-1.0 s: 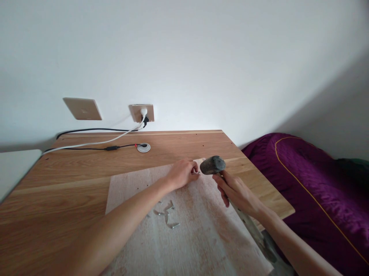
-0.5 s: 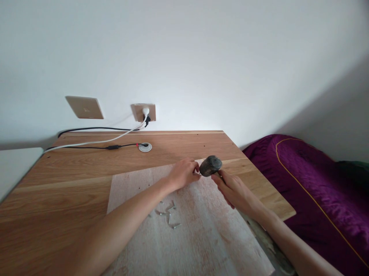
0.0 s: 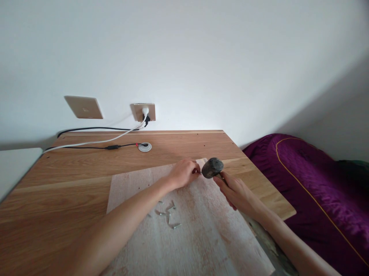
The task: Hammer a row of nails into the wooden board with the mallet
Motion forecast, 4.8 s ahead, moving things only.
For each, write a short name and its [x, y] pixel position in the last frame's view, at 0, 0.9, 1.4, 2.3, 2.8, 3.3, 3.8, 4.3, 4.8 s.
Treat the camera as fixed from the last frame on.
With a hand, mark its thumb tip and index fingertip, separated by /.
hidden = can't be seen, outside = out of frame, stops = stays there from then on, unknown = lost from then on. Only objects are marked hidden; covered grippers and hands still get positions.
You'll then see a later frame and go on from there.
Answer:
mallet with dark head: [214, 169] [212, 169] [212, 169] [213, 167] [214, 167] [212, 169] [218, 178] [216, 180] [209, 190]
pale wooden board: [180, 215] [180, 215] [180, 215] [180, 215] [180, 215] [180, 215] [175, 215] [170, 218] [156, 229]
left hand: [198, 174]/[199, 176] [200, 176]/[199, 173] [200, 177]/[199, 174] [198, 175]/[199, 173] [200, 177]/[199, 172] [199, 176]/[198, 172] [186, 180]/[184, 171] [170, 179]/[172, 171] [158, 187]/[162, 179]
right hand: [215, 177]/[217, 185] [213, 177]/[213, 183] [213, 177]/[212, 183] [213, 176]/[214, 182] [213, 176]/[213, 182] [211, 178]/[210, 183] [218, 185]/[217, 191] [214, 188]/[212, 193] [209, 201]/[207, 207]

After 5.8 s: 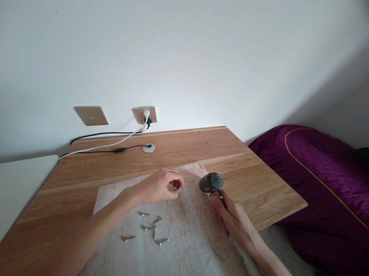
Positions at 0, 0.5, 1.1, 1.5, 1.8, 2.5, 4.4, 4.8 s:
silver nail: [175, 186] [179, 178] [181, 179] hidden hidden hidden hidden hidden
left hand: [175, 191]/[180, 193] [180, 182]/[182, 183] [180, 182]/[185, 180] [178, 183]/[186, 178] [175, 177]/[183, 170] [190, 172]/[191, 167] [213, 190]/[213, 189] [201, 178]/[211, 183]
right hand: [211, 194]/[209, 201] [212, 194]/[208, 197] [212, 194]/[209, 197] [212, 194]/[211, 200] [212, 194]/[212, 202] [215, 203]/[216, 205] [234, 232]/[226, 249] [214, 213]/[224, 203]

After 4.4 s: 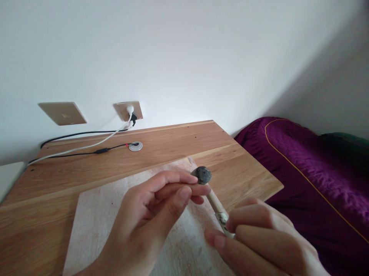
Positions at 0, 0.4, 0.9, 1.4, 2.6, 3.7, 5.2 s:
mallet with dark head: [203, 179] [203, 179] [203, 179] [203, 179] [195, 178] [186, 171] [177, 178]
silver nail: hidden hidden hidden [197, 182] [171, 178] stops
left hand: [199, 186]/[200, 185] [187, 174]/[198, 179] [183, 173]/[193, 172] [193, 184]/[198, 180] [170, 180]/[172, 182] [170, 179]/[171, 181] [167, 180]/[170, 184]
right hand: [221, 225]/[213, 246] [202, 208]/[211, 197] [217, 177]/[210, 178] [207, 181]/[204, 184] [201, 194]/[205, 204] [191, 188]/[193, 195] [184, 196]/[186, 203]

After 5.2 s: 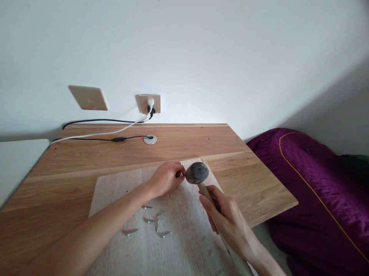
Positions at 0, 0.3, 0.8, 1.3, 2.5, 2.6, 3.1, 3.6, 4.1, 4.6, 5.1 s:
mallet with dark head: [198, 176] [196, 177] [197, 176] [197, 177] [200, 191] stops
silver nail: [159, 213] [159, 213] [159, 213] [159, 213] [159, 213] [159, 213] [159, 213] [167, 191] [175, 171] [174, 172] [175, 174]
left hand: [179, 177]/[182, 181] [179, 178]/[182, 181] [179, 176]/[182, 181] [178, 176]/[180, 181] [182, 177]/[185, 180] [181, 177]/[184, 180] [163, 187]/[166, 189] [160, 212]/[160, 217] [178, 174]/[183, 170] [174, 173]/[174, 174] [173, 176]/[173, 178]
right hand: [200, 195]/[199, 202] [198, 196]/[198, 203] [198, 195]/[199, 202] [198, 196]/[199, 204] [202, 205]/[200, 212] stops

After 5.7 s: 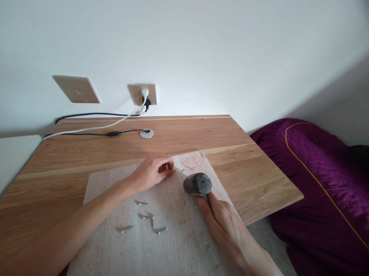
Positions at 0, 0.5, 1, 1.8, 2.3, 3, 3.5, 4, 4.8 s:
mallet with dark head: [198, 186] [198, 186] [199, 185] [199, 186] [198, 186] [199, 186] [199, 186] [197, 187] [185, 167]
left hand: [170, 169]/[170, 173] [170, 170]/[171, 173] [170, 169]/[171, 173] [169, 170]/[171, 173] [169, 172]/[170, 175] [171, 173]/[173, 171] [172, 173]/[176, 166] [170, 173]/[178, 167] [173, 177]/[180, 164]
right hand: [199, 198]/[198, 207] [200, 198]/[199, 207] [200, 198]/[199, 207] [200, 198]/[199, 208] [199, 198]/[200, 208] [198, 198]/[199, 208] [199, 198]/[198, 207] [198, 197]/[200, 210] [187, 179]/[185, 185]

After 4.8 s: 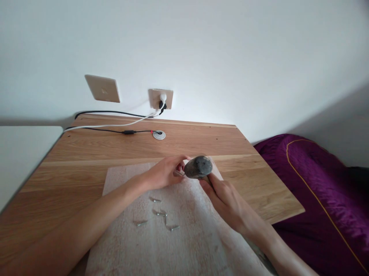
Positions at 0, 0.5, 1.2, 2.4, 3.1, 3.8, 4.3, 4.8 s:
mallet with dark head: [199, 169] [197, 172] [212, 186] [209, 189] stops
silver nail: [155, 199] [155, 199] [155, 199] [172, 173] [171, 172] [172, 175] [173, 175] [174, 174]
left hand: [185, 178]/[192, 166] [183, 182]/[192, 168] [180, 170]/[187, 165] [172, 174]/[172, 181] [168, 173]/[174, 179] [170, 175]/[173, 182] [174, 176]/[179, 180] [173, 177]/[181, 172]
right hand: [201, 181]/[198, 186] [200, 182]/[200, 191] [212, 196]/[212, 209] [210, 199]/[209, 209] [210, 200]/[209, 209] stops

